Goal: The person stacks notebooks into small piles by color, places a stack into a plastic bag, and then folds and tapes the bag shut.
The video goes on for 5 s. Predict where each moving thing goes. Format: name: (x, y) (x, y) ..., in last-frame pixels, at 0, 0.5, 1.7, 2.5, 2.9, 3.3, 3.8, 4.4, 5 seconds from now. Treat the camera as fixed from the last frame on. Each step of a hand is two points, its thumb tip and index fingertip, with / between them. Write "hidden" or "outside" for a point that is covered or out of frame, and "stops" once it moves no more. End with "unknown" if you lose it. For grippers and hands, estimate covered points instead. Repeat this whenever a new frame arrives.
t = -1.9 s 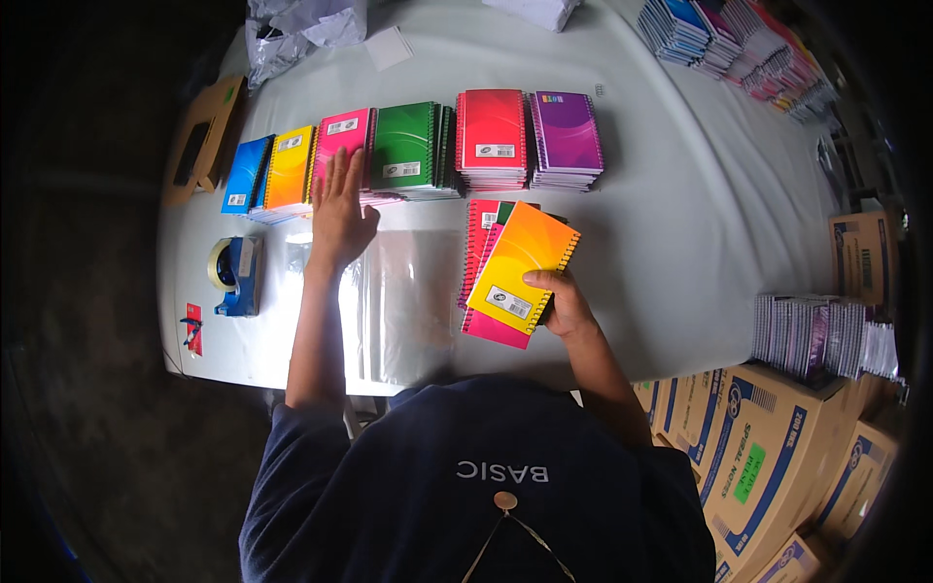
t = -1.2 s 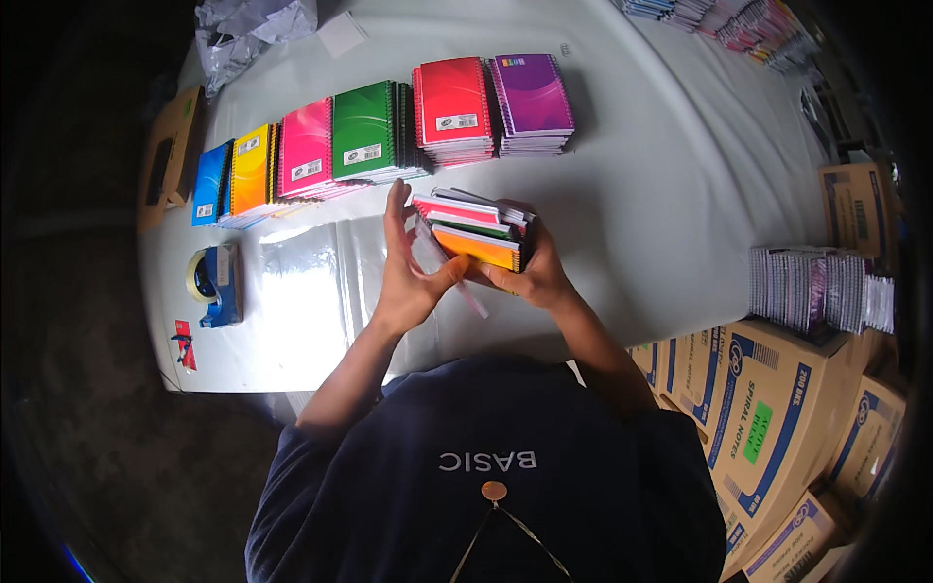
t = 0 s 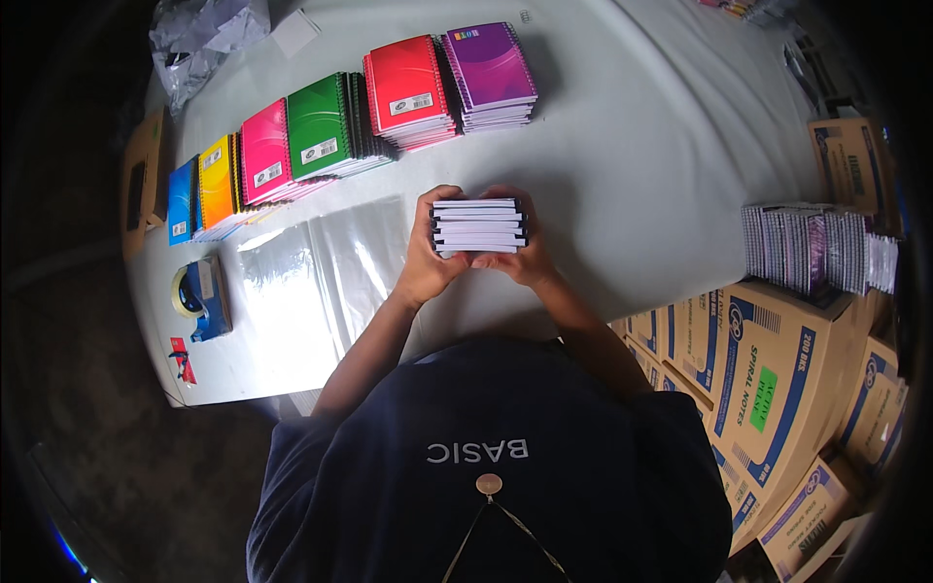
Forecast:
stack of colored spiral notebooks: (478, 227) (486, 219) (464, 216) (349, 295) (311, 318) (346, 290) (326, 288) (315, 295) (317, 292)
left hand: (464, 254)/(454, 188) (482, 254)/(470, 207) (401, 212)/(377, 172) (342, 316)/(307, 271) (322, 348)/(295, 284) (342, 318)/(316, 277) (323, 312)/(332, 305) (288, 293)/(282, 265) (299, 297)/(296, 265)
right hand: (470, 271)/(495, 189) (468, 252)/(491, 200) (484, 216)/(480, 186) (351, 306)/(362, 245) (308, 352)/(322, 277) (340, 323)/(350, 281) (322, 300)/(372, 310) (330, 285)/(351, 246) (330, 288)/(345, 246)

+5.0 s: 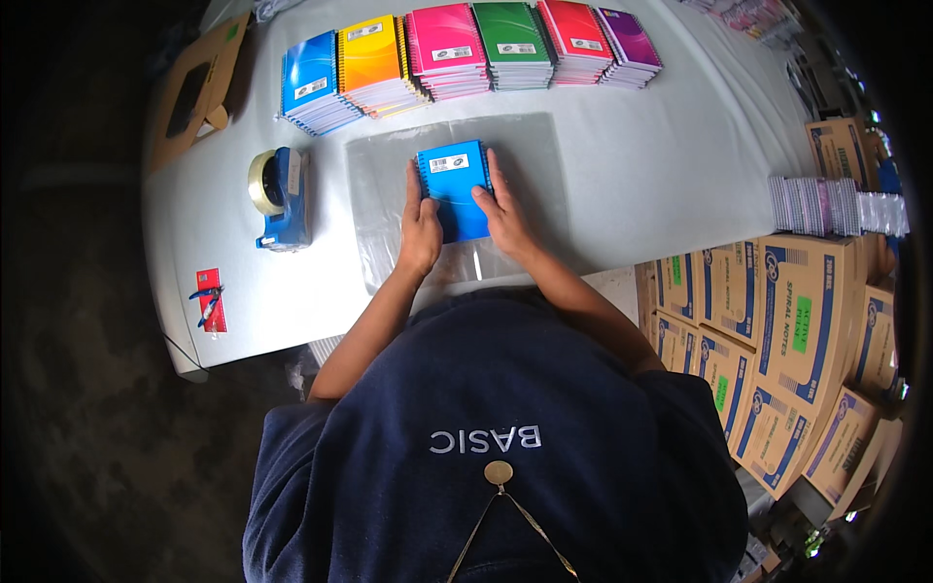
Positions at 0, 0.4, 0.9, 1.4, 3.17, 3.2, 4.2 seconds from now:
left hand: (438, 191)/(424, 165) (391, 212)/(357, 198) (409, 216)/(356, 202) (377, 245)/(381, 264) (458, 206)/(451, 205) (460, 207)/(453, 204) (467, 252)/(461, 204)
right hand: (475, 187)/(489, 151) (538, 208)/(554, 182) (531, 215)/(531, 195) (465, 263)/(442, 288) (475, 199)/(484, 209) (474, 201)/(483, 211) (464, 210)/(478, 216)

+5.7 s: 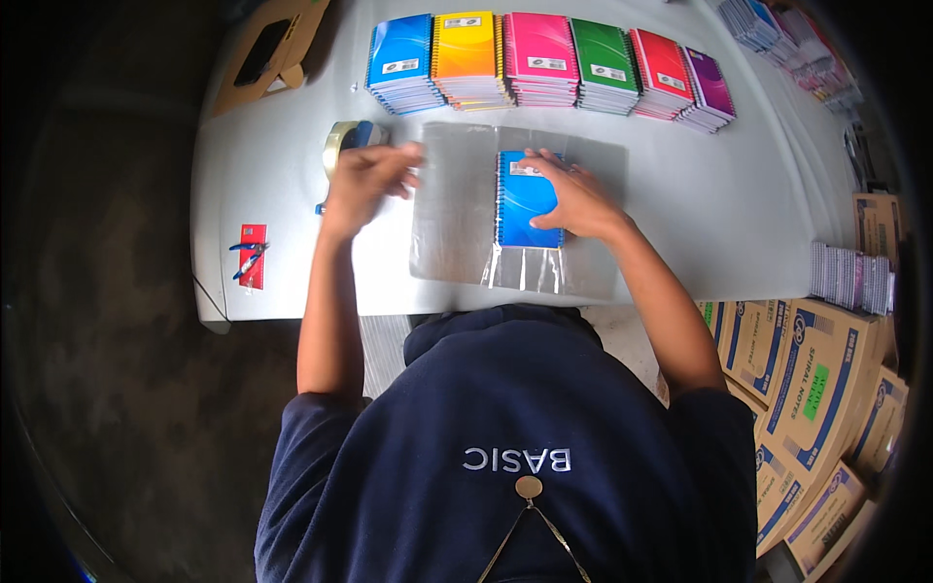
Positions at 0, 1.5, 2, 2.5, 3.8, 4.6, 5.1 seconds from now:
stack of colored spiral notebooks: (531, 198) (537, 175) (529, 174) (528, 178) stops
clear plastic bag: (528, 211) (536, 181) (528, 183) (526, 188) stops
blue tape dispenser: (350, 160) (350, 160) (350, 160) (351, 170) (378, 177) (380, 176) (354, 170)
left hand: (414, 148)/(419, 164) (563, 228)/(501, 134) (530, 194)/(540, 173) (323, 186)/(332, 192) (361, 167)/(384, 160) (368, 179)/(352, 144) (327, 192)/(324, 176)
right hand: (539, 223)/(527, 165) (526, 213)/(534, 173) (537, 197)/(556, 161) (542, 202)/(536, 189) (540, 204)/(541, 204) (553, 217)/(537, 186) (536, 194)/(529, 162)

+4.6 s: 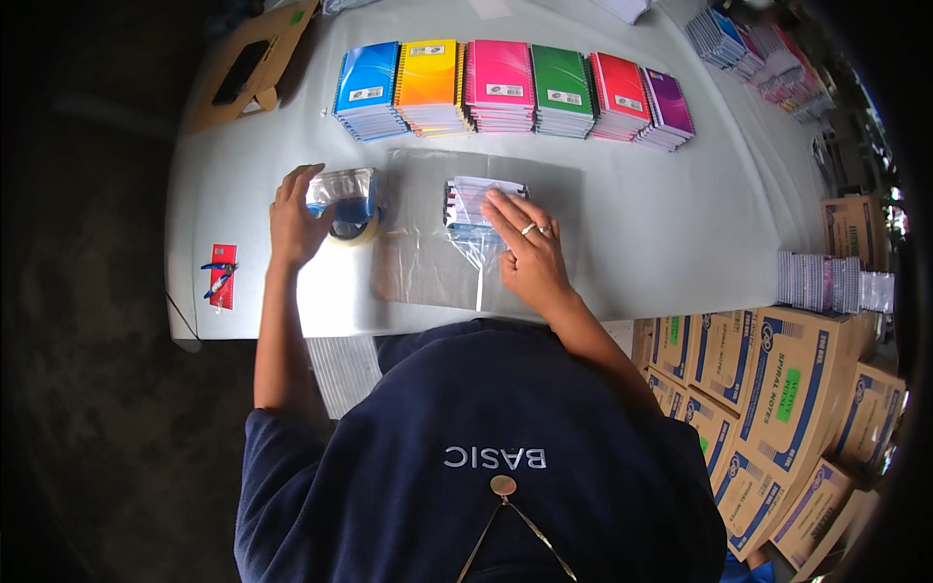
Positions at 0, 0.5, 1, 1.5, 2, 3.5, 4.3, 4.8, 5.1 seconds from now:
stack of colored spiral notebooks: (483, 208) (481, 209) (475, 203) (500, 207) (471, 189) (479, 180) (478, 182) (482, 182) (474, 180)
clear plastic bag: (481, 217) (478, 218) (472, 209) (498, 210) (469, 192) (479, 178) stops
blue tape dispenser: (343, 203) (320, 195) (300, 203) stops
left hand: (332, 205)/(318, 170) (295, 216)/(293, 200) (264, 224)/(266, 219) (487, 236)/(465, 182) (442, 163)/(450, 191) (499, 214)/(493, 181) (479, 107)/(462, 72) (482, 185)/(496, 167) (470, 212)/(481, 197)
right hand: (506, 240)/(490, 210) (489, 218)/(482, 188) (451, 225)/(451, 160) (496, 237)/(518, 174) (480, 181)/(477, 174) (501, 168)/(513, 144) (474, 218)/(464, 190) (491, 200)/(501, 181) (485, 202)/(493, 168)

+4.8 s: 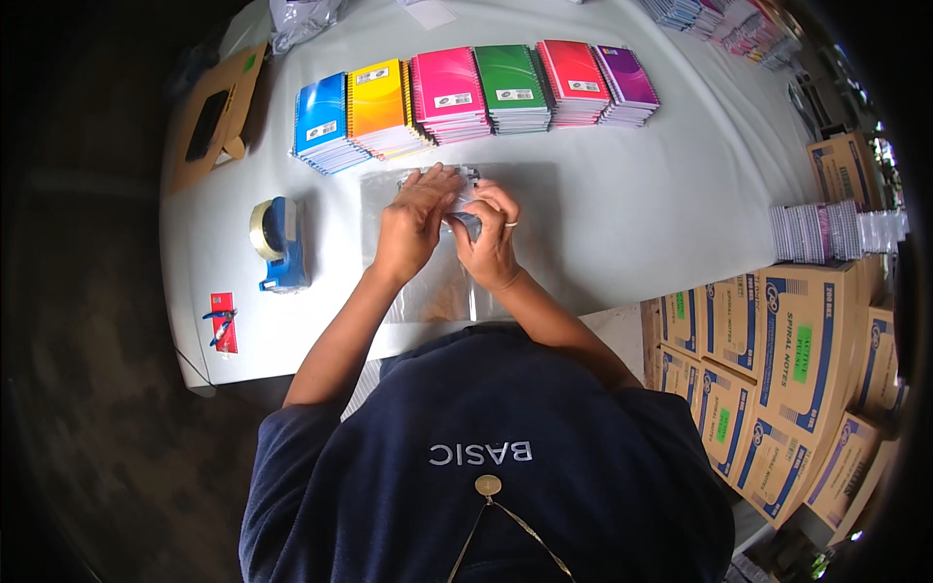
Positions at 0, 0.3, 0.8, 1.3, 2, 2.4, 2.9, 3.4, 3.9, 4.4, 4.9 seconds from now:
blue tape dispenser: (278, 243) (278, 243) (278, 243) (279, 250) (278, 260) (278, 260) (278, 260) (281, 249) (301, 262) stops
left hand: (447, 198)/(457, 179) (439, 227)/(446, 211) (269, 266)/(280, 272) (254, 295)/(254, 292) (242, 318)/(243, 318) (208, 271)/(217, 263) (446, 229)/(448, 257) (304, 238)/(271, 219) (278, 294)/(277, 290) (324, 329)/(330, 330) (452, 202)/(464, 226)
right hand: (458, 212)/(461, 193) (454, 214)/(453, 181) (459, 210)/(451, 211) (463, 211)/(457, 212) (453, 214)/(452, 216) (457, 217)/(451, 217) (460, 229)/(441, 209) (468, 223)/(449, 179) (470, 208)/(441, 177) (467, 212)/(436, 179) (463, 210)/(451, 159)

